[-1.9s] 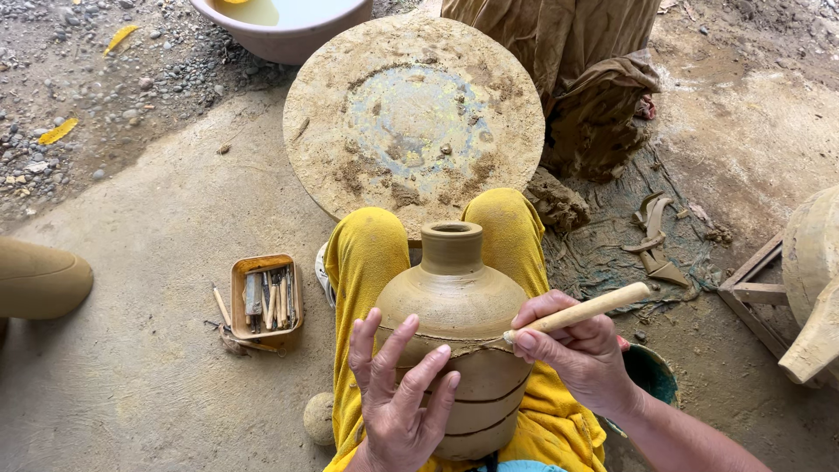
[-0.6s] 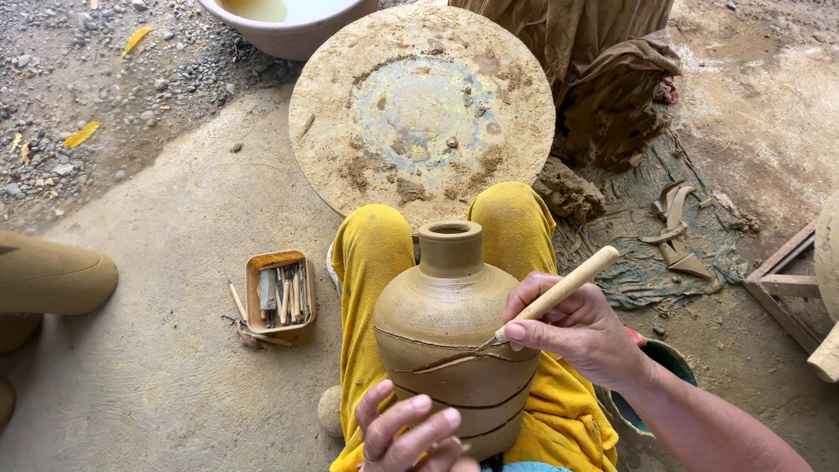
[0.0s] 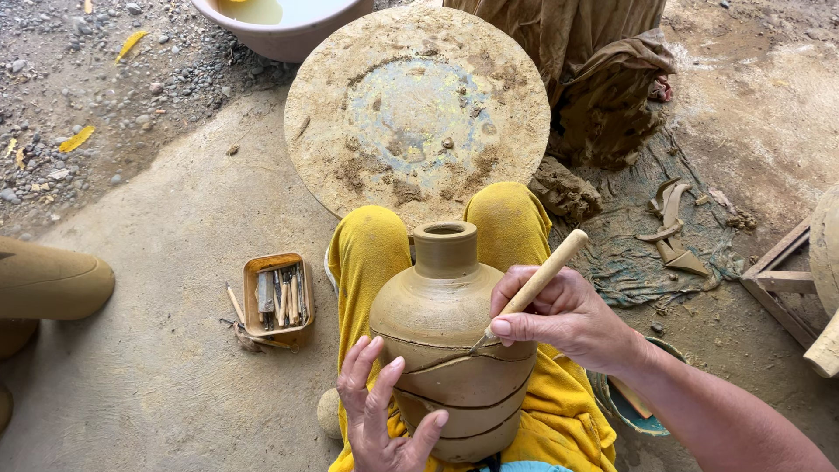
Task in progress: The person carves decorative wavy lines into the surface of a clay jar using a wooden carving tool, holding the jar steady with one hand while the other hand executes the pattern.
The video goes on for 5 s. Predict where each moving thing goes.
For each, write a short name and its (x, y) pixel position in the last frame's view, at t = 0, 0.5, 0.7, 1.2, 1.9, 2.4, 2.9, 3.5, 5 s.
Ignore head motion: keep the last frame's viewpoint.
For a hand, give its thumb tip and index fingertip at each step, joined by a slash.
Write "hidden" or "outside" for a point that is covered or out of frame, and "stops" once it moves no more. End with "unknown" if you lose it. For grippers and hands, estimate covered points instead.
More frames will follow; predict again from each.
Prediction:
clay jar with wavy lines: (452, 344) (453, 343) (453, 343) (453, 341) (449, 340) (449, 339) (449, 334) (442, 336) (436, 333)
wooden-handled carving tool: (534, 287) (543, 291) (548, 291) (561, 297) (577, 312) (581, 316) (614, 399) (611, 324) (560, 295)
left hand: (447, 410)/(399, 362) (437, 411)/(396, 364) (429, 411)/(394, 364) (423, 408)/(388, 364) (419, 406)/(385, 361) (418, 406)/(382, 360) (455, 450)/(418, 387) (427, 428)/(423, 423) (428, 396)/(358, 347)
right hand: (501, 324)/(498, 316) (510, 322)/(507, 321) (515, 325)/(511, 319) (528, 325)/(522, 316) (544, 333)/(537, 324) (552, 335)/(545, 324) (555, 418)/(556, 403) (569, 352)/(566, 343) (529, 326)/(524, 317)

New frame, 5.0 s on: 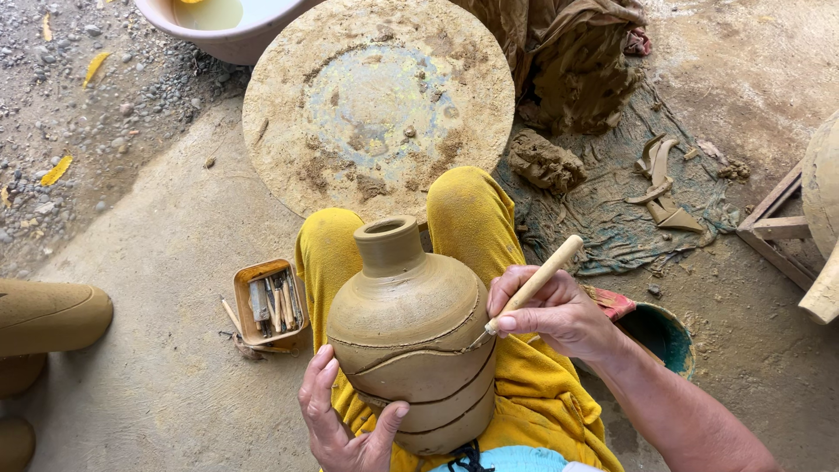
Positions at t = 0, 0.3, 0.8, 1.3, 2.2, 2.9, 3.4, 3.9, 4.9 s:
wooden-handled carving tool: (532, 286) (534, 285) (536, 283) (534, 279) (563, 300) (568, 357) stops
left hand: (409, 403)/(331, 363) (408, 402)/(330, 362) (405, 404)/(326, 365) (404, 405)/(324, 367) (399, 418)/(332, 370) (420, 417)/(409, 404) (414, 438)/(405, 420) (417, 429)/(407, 411) (420, 434)/(409, 412)
right hand: (503, 322)/(498, 313) (507, 320)/(502, 311) (514, 319)/(506, 309) (514, 313)/(507, 307) (536, 329)/(531, 319) (541, 368)/(529, 354) (546, 371)/(530, 360) (539, 377)/(522, 363) (524, 371)/(521, 354)

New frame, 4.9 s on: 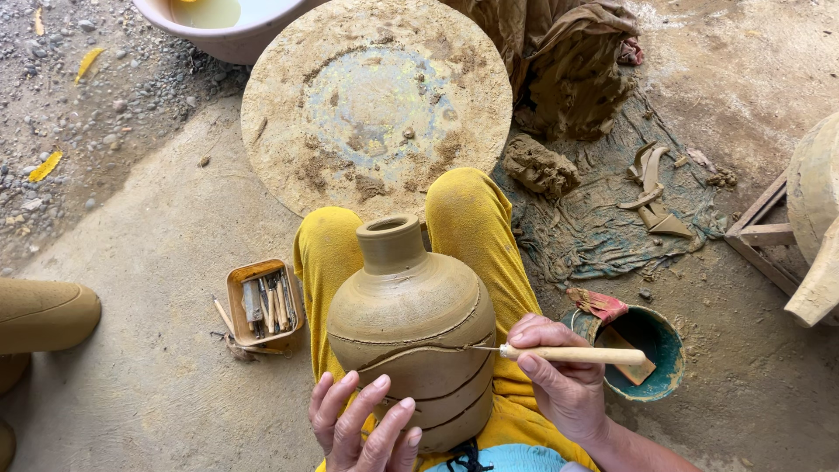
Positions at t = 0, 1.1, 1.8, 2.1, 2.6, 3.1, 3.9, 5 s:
clay jar with wavy lines: (412, 336) (426, 337) (432, 367) (415, 359) (435, 345) (439, 343) (439, 343) (428, 343)
wooden-handled carving tool: (566, 354) (536, 303) (509, 400) (484, 362) (588, 303) (644, 293) (613, 312) (570, 273)
left hand: (419, 427)/(408, 405) (294, 417)/(309, 335) (321, 383)/(384, 320) (370, 405)/(357, 355) (391, 389)/(378, 377) (305, 375)/(305, 370) (338, 392)/(338, 415) (336, 432)/(318, 329)
right hand: (521, 364)/(518, 347) (527, 303)/(510, 262) (477, 379)/(479, 327) (454, 350)/(449, 310) (564, 298)/(536, 265) (607, 271)/(601, 250) (577, 291)/(568, 270) (555, 251)/(531, 229)

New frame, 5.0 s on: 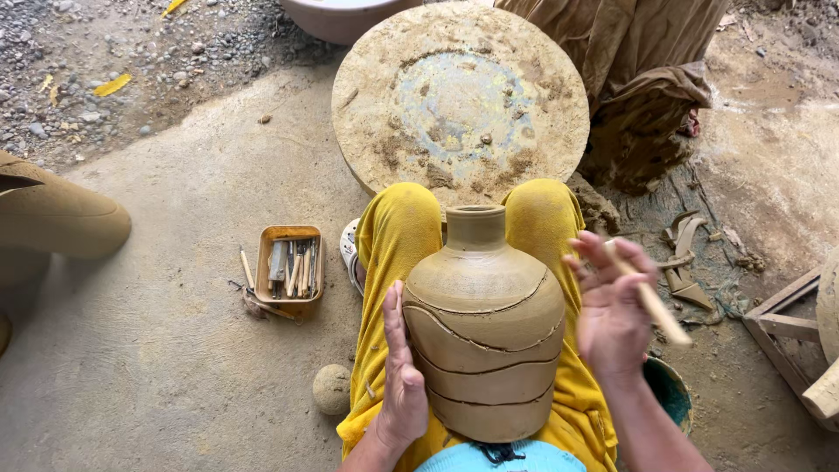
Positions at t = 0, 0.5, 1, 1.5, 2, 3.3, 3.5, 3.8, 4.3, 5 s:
wooden-handled carving tool: (648, 294) (607, 313) (573, 349) (645, 329) (552, 293) (543, 301) (544, 301) (555, 299) (557, 390) (593, 388)
left hand: (409, 376)/(388, 285) (494, 422)/(413, 326) (495, 411)/(470, 339) (448, 347)/(444, 340) (487, 400)/(407, 288) unknown
right hand: (641, 270)/(616, 246) (549, 348)/(548, 342) (510, 385)/(516, 367) (572, 374)/(562, 350) (512, 330)/(520, 328) (507, 337)/(523, 331) (509, 337)/(522, 333) (521, 337)/(532, 335) (510, 362)/(524, 363) (527, 366)/(542, 360)

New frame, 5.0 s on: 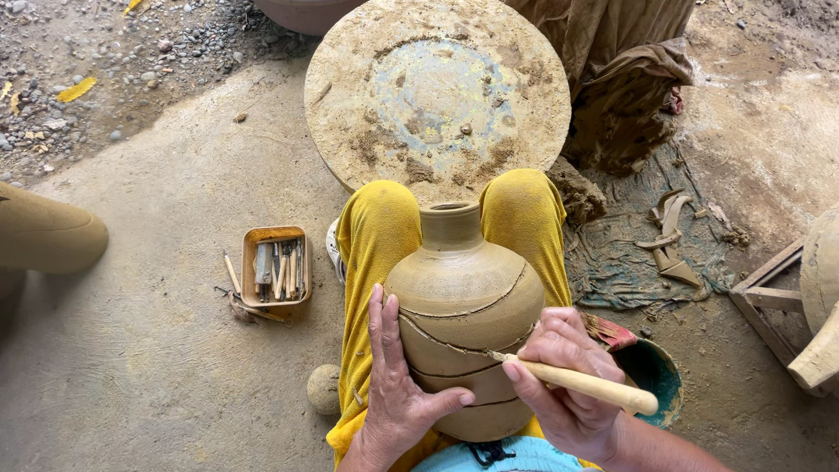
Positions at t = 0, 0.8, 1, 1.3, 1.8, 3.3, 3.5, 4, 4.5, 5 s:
wooden-handled carving tool: (577, 382) (578, 416) (557, 429) (522, 428) (615, 345) (551, 358) (598, 343) (522, 288) (519, 284) (522, 280)
left hand: (477, 403)/(389, 295) (478, 404)/(389, 296) (477, 406)/(390, 296) (478, 404)/(390, 297) (477, 407)/(388, 298) (466, 370)/(457, 356) (431, 359)/(421, 350) (460, 393)/(383, 290) stops
right hand: (510, 363)/(524, 356) (516, 377)/(532, 371) (509, 381)/(525, 377) (489, 387)/(506, 390) (568, 363)/(563, 353) (496, 396)/(495, 367) (539, 379)/(525, 362) (489, 324)/(497, 325) (490, 325)/(500, 323) (494, 324)/(505, 318)

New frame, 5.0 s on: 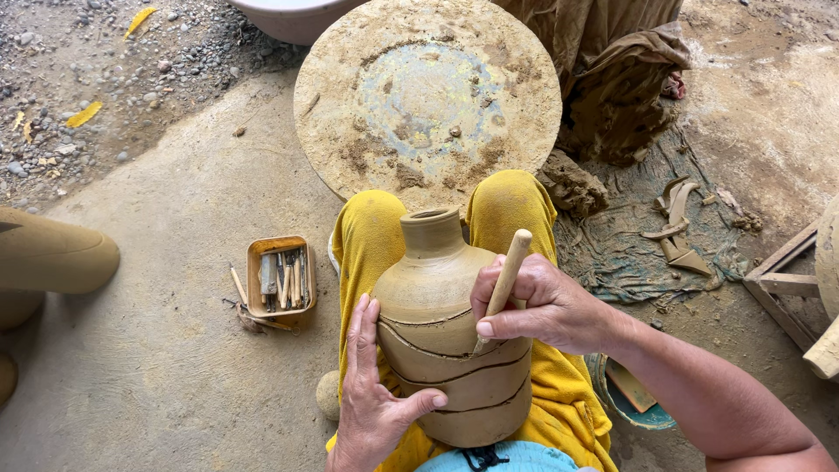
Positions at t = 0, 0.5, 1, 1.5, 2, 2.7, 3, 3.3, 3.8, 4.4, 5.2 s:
wooden-handled carving tool: (503, 286) (506, 287) (504, 286) (512, 282) (513, 280) (516, 275) (525, 272) (527, 267) (531, 263) (597, 230) (612, 303)
left hand: (450, 400)/(371, 301) (450, 400)/(367, 301) (450, 402)/(370, 302) (450, 404)/(368, 301) (448, 405)/(367, 300) (448, 406)/(367, 301) (447, 404)/(363, 300) (447, 406)/(364, 301) (442, 407)/(360, 302) (450, 422)/(381, 328) (485, 416)/(490, 397)
right hand: (477, 333)/(489, 325) (478, 331)/(489, 328) (481, 334)/(491, 324) (488, 331)/(497, 321) (494, 329)/(497, 318) (502, 324)/(503, 314) (511, 319)/(509, 311) (517, 315)/(514, 307) (522, 308)/(518, 301) (590, 254)/(580, 260) (570, 286)/(549, 261)

